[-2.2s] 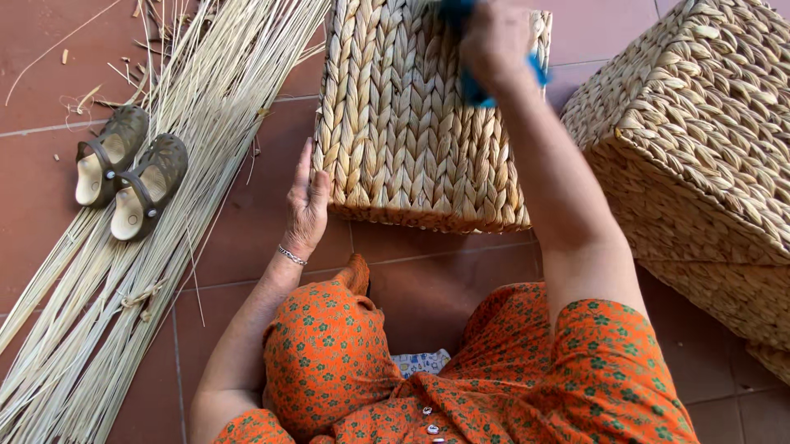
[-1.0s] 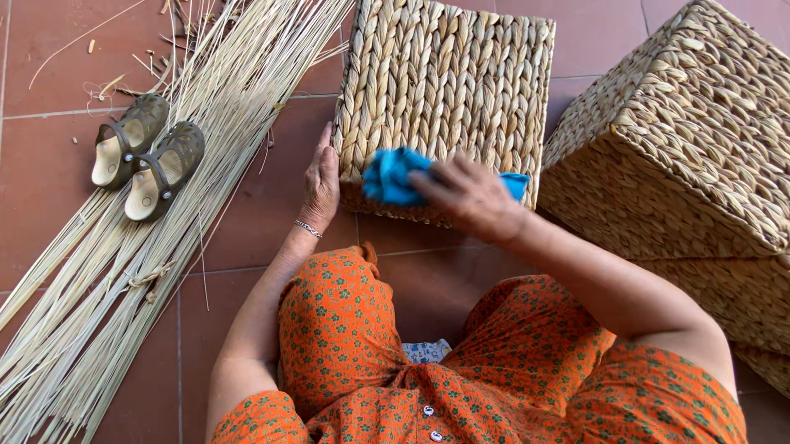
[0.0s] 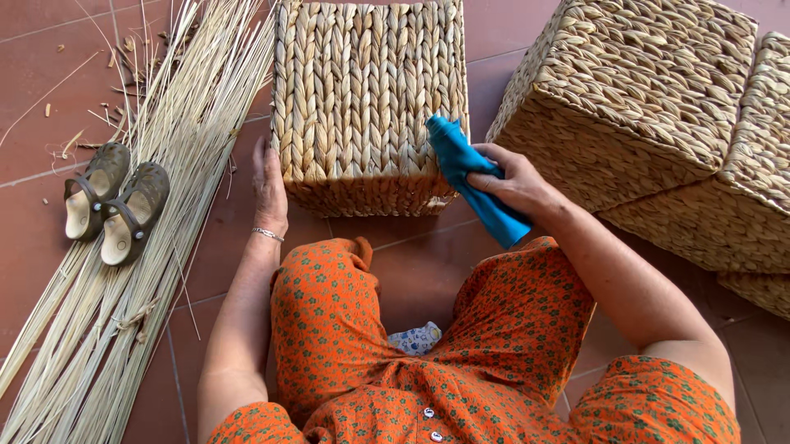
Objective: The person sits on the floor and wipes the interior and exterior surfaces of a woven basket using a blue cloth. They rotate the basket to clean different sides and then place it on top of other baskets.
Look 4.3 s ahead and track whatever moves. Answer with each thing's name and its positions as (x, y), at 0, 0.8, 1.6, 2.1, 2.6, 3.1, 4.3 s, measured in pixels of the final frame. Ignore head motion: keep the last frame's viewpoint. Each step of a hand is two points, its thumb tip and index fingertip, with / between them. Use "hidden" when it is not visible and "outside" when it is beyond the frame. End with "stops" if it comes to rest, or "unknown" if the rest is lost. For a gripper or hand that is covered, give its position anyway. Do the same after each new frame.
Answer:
blue cloth: (475, 180) (502, 17) (405, 76) (441, 19) (604, 36) (779, 54) (504, 150)
woven basket: (370, 105) (376, 35) (298, 93) (338, 43) outside stops
woven basket: (623, 105) (623, 105) (623, 105) (623, 105) (623, 105) (642, 83) (494, 50)
left hand: (271, 153)/(267, 137) outside (222, 193)/(249, 184) (283, 135)/(307, 131) (425, 32)/(424, 30) (564, 52)/(543, 24) (381, 75)/(382, 33)
right hand: (471, 177)/(468, 152) (498, 18)/outside (400, 89)/(398, 55) (452, 21)/outside unknown

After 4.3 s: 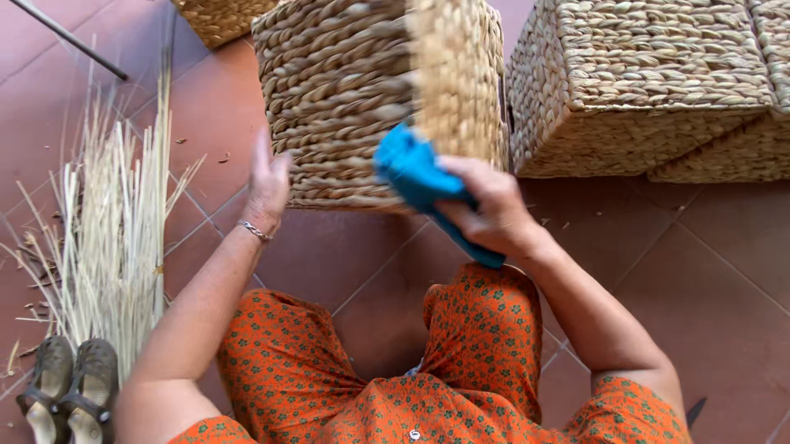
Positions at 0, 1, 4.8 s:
blue cloth: (426, 187) (296, 67) hidden
woven basket: (383, 99) (294, 154) (296, 166)
left hand: (296, 158)/(282, 120) (237, 195)/(210, 165) (245, 240)/(217, 213)
right hand: (443, 201)/(442, 162) (327, 93)/(291, 79) unknown

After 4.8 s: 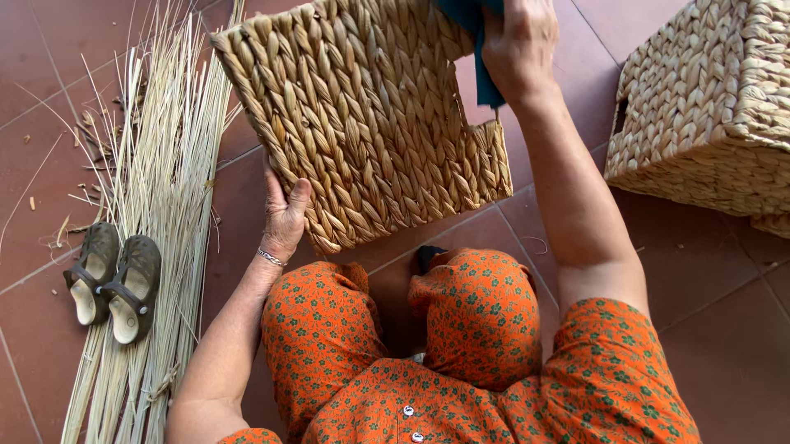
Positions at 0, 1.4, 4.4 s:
blue cloth: hidden (600, 128) (442, 130)
woven basket: (370, 117) (435, 88) (438, 70)
left hand: (304, 183)/(277, 150) (416, 197)/(396, 129) (407, 195)/(365, 123)

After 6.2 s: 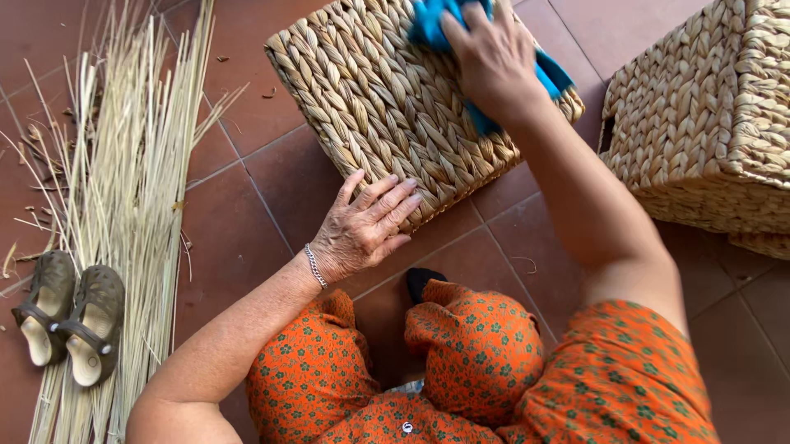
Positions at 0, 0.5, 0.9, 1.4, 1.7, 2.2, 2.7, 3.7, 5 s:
blue cloth: (463, 43) (467, 24) (487, 20) (436, 151) (468, 13) (355, 88) (401, 164) (529, 104) (558, 99)
woven basket: (413, 105) (407, 86) (412, 85) (409, 81) (417, 88) (427, 88) (407, 95) (399, 117) (407, 117)
left hand: (403, 241)/(416, 197) (401, 233)/(416, 191) (403, 232)/(416, 187) (395, 229)/(410, 187) (401, 238)/(420, 191) (399, 239)/(414, 193) (385, 233)/(353, 152) (388, 242)/(346, 152) (276, 61)/(259, 45)
right hand: (473, 58)/(451, 22) (476, 30)/(454, 1) (496, 6)/outside (437, 183)/(415, 151) outside (357, 91)/(324, 76) (437, 201)/(394, 164) (550, 111)/(526, 87) (546, 96)/(558, 50)

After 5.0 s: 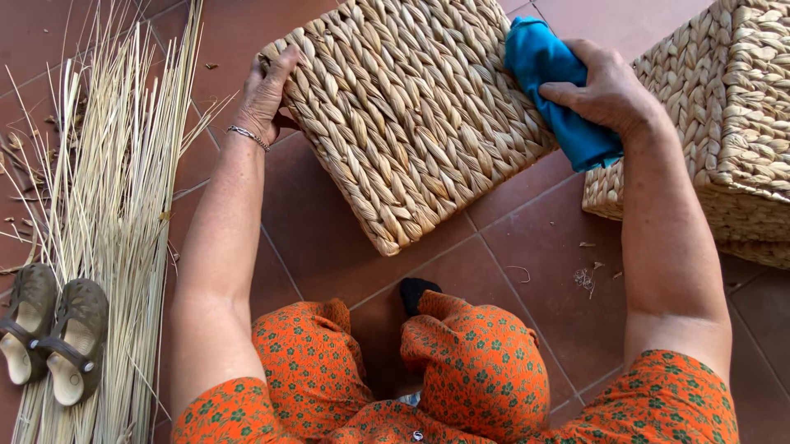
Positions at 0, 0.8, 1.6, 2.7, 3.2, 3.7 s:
blue cloth: (558, 92) (548, 137) (516, 81) (493, 82) (401, 117) (424, 12)
woven basket: (413, 111) (433, 85) (444, 87) (450, 80) (447, 54) (460, 57)
left hand: (293, 58)/(277, 46) (412, 172)/(385, 120) (411, 182)/(389, 100) (411, 186)/(389, 103) (405, 193)/(415, 168) (408, 196)/(422, 165)
right hand: (546, 89)/(557, 47) (551, 130)/(566, 113) (540, 85)/(527, 69) (508, 98)/(497, 66) (405, 147)/(372, 119) (396, 6)/outside

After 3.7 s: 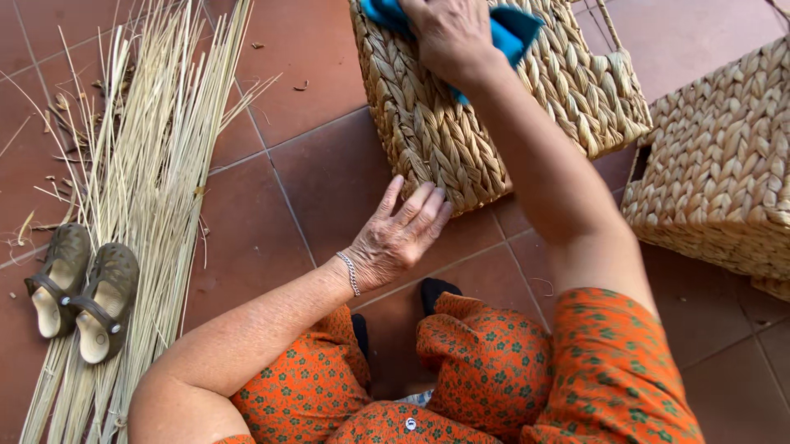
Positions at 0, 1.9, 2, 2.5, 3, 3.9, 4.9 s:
blue cloth: (463, 31) (547, 49) (549, 49) (555, 181) (583, 60) (603, 132) (453, 193)
woven basket: (500, 92) (481, 97) (479, 99) (489, 113) (494, 116) (485, 125) (504, 130)
left hand: (426, 232)/(445, 201) (433, 221)/(450, 177) (429, 220)/(446, 177) (380, 208)/(407, 170) (377, 197)/(404, 169) (419, 208)/(432, 169) (417, 207)/(409, 140)

